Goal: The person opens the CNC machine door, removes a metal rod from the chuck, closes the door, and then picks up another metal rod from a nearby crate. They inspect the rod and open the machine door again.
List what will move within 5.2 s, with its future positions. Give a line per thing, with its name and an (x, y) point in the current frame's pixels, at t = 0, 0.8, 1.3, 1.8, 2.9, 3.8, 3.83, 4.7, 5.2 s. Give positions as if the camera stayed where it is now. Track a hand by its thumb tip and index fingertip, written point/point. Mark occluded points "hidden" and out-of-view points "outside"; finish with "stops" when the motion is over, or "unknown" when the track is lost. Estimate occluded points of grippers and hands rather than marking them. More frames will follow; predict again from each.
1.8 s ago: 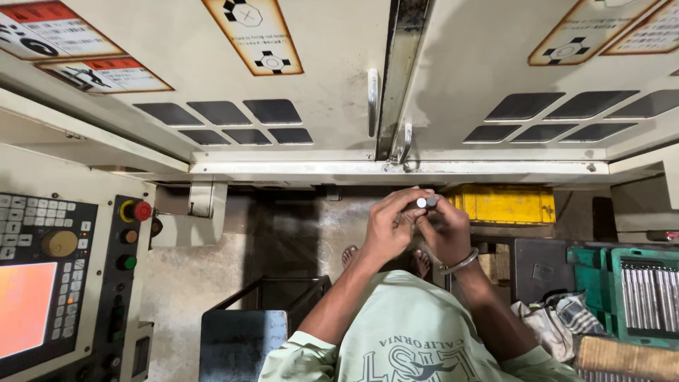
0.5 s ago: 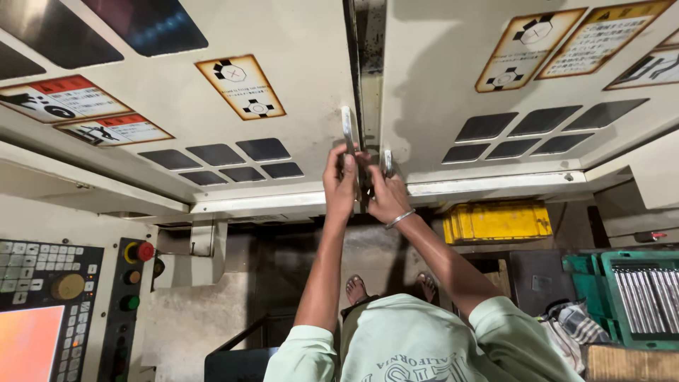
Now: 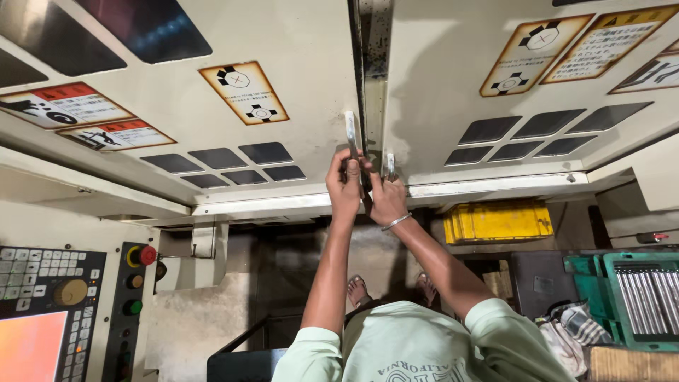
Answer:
cream sliding machine door: (215, 104) (211, 105) (214, 98) (214, 98) (167, 101) (130, 86) (123, 85) (57, 119) outside
cream sliding machine door: (528, 88) (527, 76) (544, 64) (549, 68) (520, 63) (636, 36) (652, 31) (635, 127) hidden
steel rod: (359, 175) (362, 181) hidden hidden hidden (315, 160) (309, 158) (167, 160) (201, 176)
steel rod: (371, 195) (372, 187) (372, 183) (377, 184) (359, 195) (449, 159) (461, 157) hidden hidden
left hand: (355, 161)/(359, 153) (357, 160)/(359, 152) (476, 278)/(478, 227) (524, 261)/(512, 241) (335, 163)/(336, 149) (332, 152)/(329, 152) (324, 151)/(322, 151) (156, 158)/(165, 153) (189, 173)/(205, 169)
right hand: (369, 193)/(369, 164) (369, 195)/(372, 169) (371, 192)/(369, 165) (375, 193)/(372, 166) (361, 199)/(358, 175) (443, 161)/(451, 137) (454, 158)/(464, 134) (583, 145)/(628, 128) (337, 84)/(343, 86)

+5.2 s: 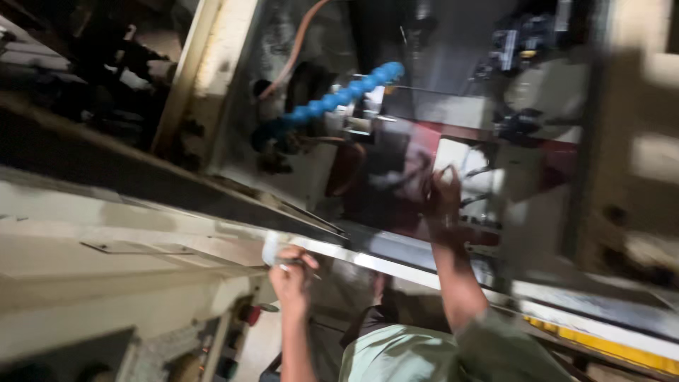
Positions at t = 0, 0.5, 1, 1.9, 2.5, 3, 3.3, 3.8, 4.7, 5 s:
cream sliding machine door: (138, 228) (172, 279) (163, 272) (110, 290) (246, 205) stops
steel rod: (297, 265) (298, 274) (285, 278) (280, 286) (534, 323) (667, 313) (649, 344) outside outside outside
steel rod: hidden (395, 96) (391, 102) (345, 129) stops
left hand: (288, 265)/(301, 253) (298, 277)/(311, 269) (293, 280)/(307, 278) (293, 278)/(291, 274) (537, 315)/(532, 298) outside outside (543, 221)/(540, 217) (546, 280)/(539, 266) (547, 276)/(540, 264)
right hand: (452, 166)/(456, 168) (419, 103)/(414, 99) (392, 114)/(421, 110) (449, 153)/(437, 158) (570, 343)/(557, 326) (644, 330)/(655, 321) (639, 350)/(648, 338) (678, 279)/outside outside/(664, 138) outside/(661, 138)

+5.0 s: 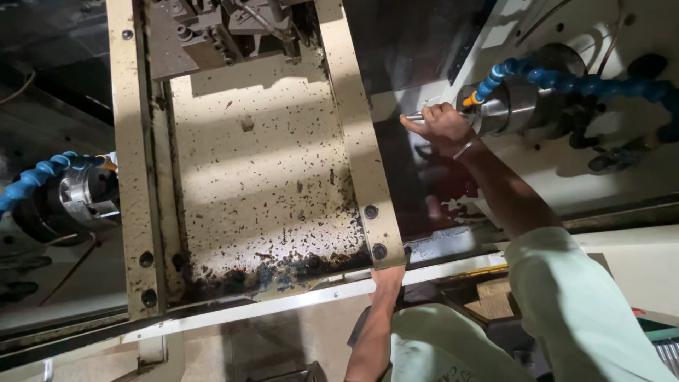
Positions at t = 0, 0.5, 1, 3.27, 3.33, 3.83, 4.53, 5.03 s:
cream sliding machine door: (54, 339) (54, 339) (54, 339) (54, 339) (54, 339) outside (73, 240) (153, 206)
cream sliding machine door: hidden hidden hidden hidden hidden hidden (384, 297) (369, 309)
steel rod: (430, 117) (440, 120) (464, 112) hidden hidden hidden hidden hidden
pair of machined steel rods: hidden hidden hidden outside outside outside (223, 345) (313, 363)
left hand: (400, 250)/(394, 240) (401, 249)/(393, 237) (402, 252)/(397, 251) outside outside outside (230, 340)/(223, 329) (318, 363)/(287, 328)
right hand: (425, 127)/(402, 116) (437, 141)/(421, 120) (456, 132)/(447, 116) (425, 225)/(427, 211) (426, 227)/(427, 213) (435, 253)/(438, 240) (390, 265)/(393, 256) (371, 283)/(367, 273)

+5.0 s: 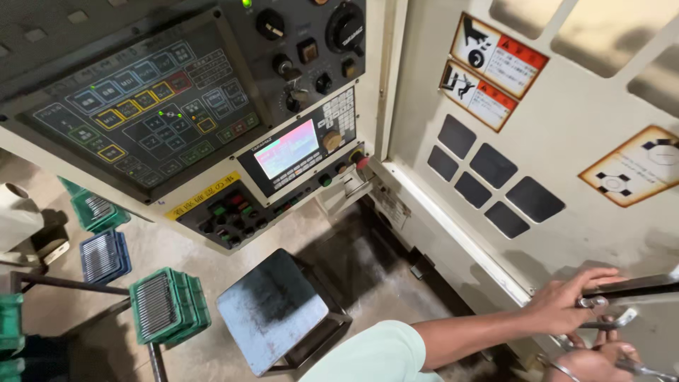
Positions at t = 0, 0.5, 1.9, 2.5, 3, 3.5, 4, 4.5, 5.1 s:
cream sliding machine door: (562, 138) (589, 321) stops
cream sliding machine door: (647, 345) outside stops
pair of machined steel rods: (589, 303) hidden outside outside outside outside outside outside outside
left hand: (609, 307)/(610, 270) (507, 316)/(514, 314) outside outside outside outside outside outside outside
right hand: (631, 343)/(629, 336) (566, 375)/(564, 376) outside outside outside outside outside outside outside

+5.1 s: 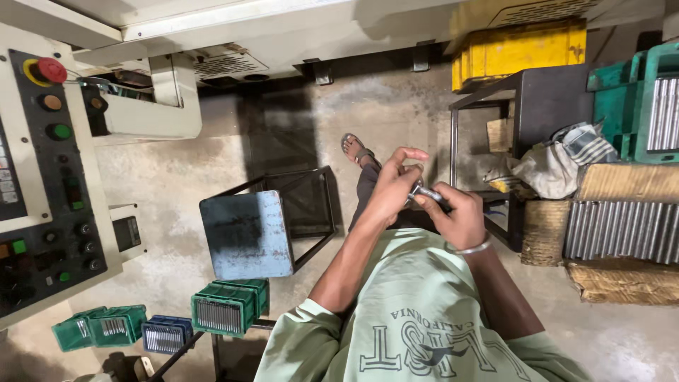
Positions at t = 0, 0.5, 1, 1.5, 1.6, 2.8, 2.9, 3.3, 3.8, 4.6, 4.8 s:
pair of machined steel rods: (430, 195) (441, 204) (477, 213) (462, 187) (463, 187) (467, 185) (465, 186) (473, 206) (531, 182) (647, 149) (642, 147)
small metal snap gauge: (413, 191) (421, 181) (461, 198) (446, 185) (445, 188) (451, 180) (449, 183) (439, 149) (495, 123) (553, 110) (556, 113)
left hand: (420, 169)/(425, 156) (432, 162)/(428, 150) (475, 162)/(474, 155) (461, 155)/(460, 154) (466, 157)/(465, 156) (477, 151)/(474, 146) (477, 154)/(474, 148) (447, 123)/(443, 117) (482, 113)/(481, 119) (510, 126)/(509, 116) (507, 124)/(503, 111)
right hand: (418, 197)/(431, 197) (430, 201)/(438, 199) (468, 218)/(473, 219) (455, 199)/(450, 196) (455, 195)/(455, 192) (457, 185)/(459, 181) (454, 183)/(456, 182) (469, 194)/(468, 190) (535, 177)/(542, 161) (628, 147)/(640, 142) (617, 149)/(634, 144)

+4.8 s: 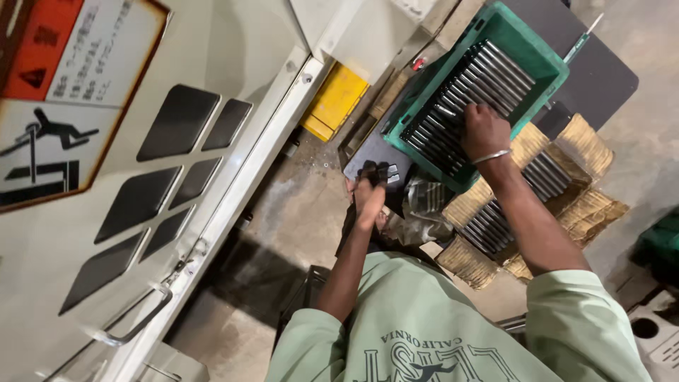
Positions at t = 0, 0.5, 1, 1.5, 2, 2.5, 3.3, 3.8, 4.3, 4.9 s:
small metal snap gauge: (388, 174) (365, 169) (365, 169) (365, 169) (365, 169) (365, 169) (365, 169) (365, 169) (365, 169) hidden
white checked cloth rag: (421, 212) (421, 212) (416, 195) (372, 212) (286, 335) (253, 366) outside outside outside outside
left hand: (383, 179)/(372, 169) (348, 195)/(348, 193) (346, 205)/(346, 202) (339, 219)/(351, 214) (284, 280)/(296, 257) (257, 302)/(275, 281) (216, 357)/(220, 324) (179, 352)/(189, 337) outside/(149, 370) (218, 307)/(234, 294)
right hand: (465, 127)/(470, 115) (463, 129)/(474, 115) (397, 229)/(394, 200) (375, 215)/(371, 196) (304, 340)/(280, 313) (290, 322)/(263, 296) (234, 327)/(225, 312) outside (225, 343)/(208, 334) (215, 359)/(192, 329)

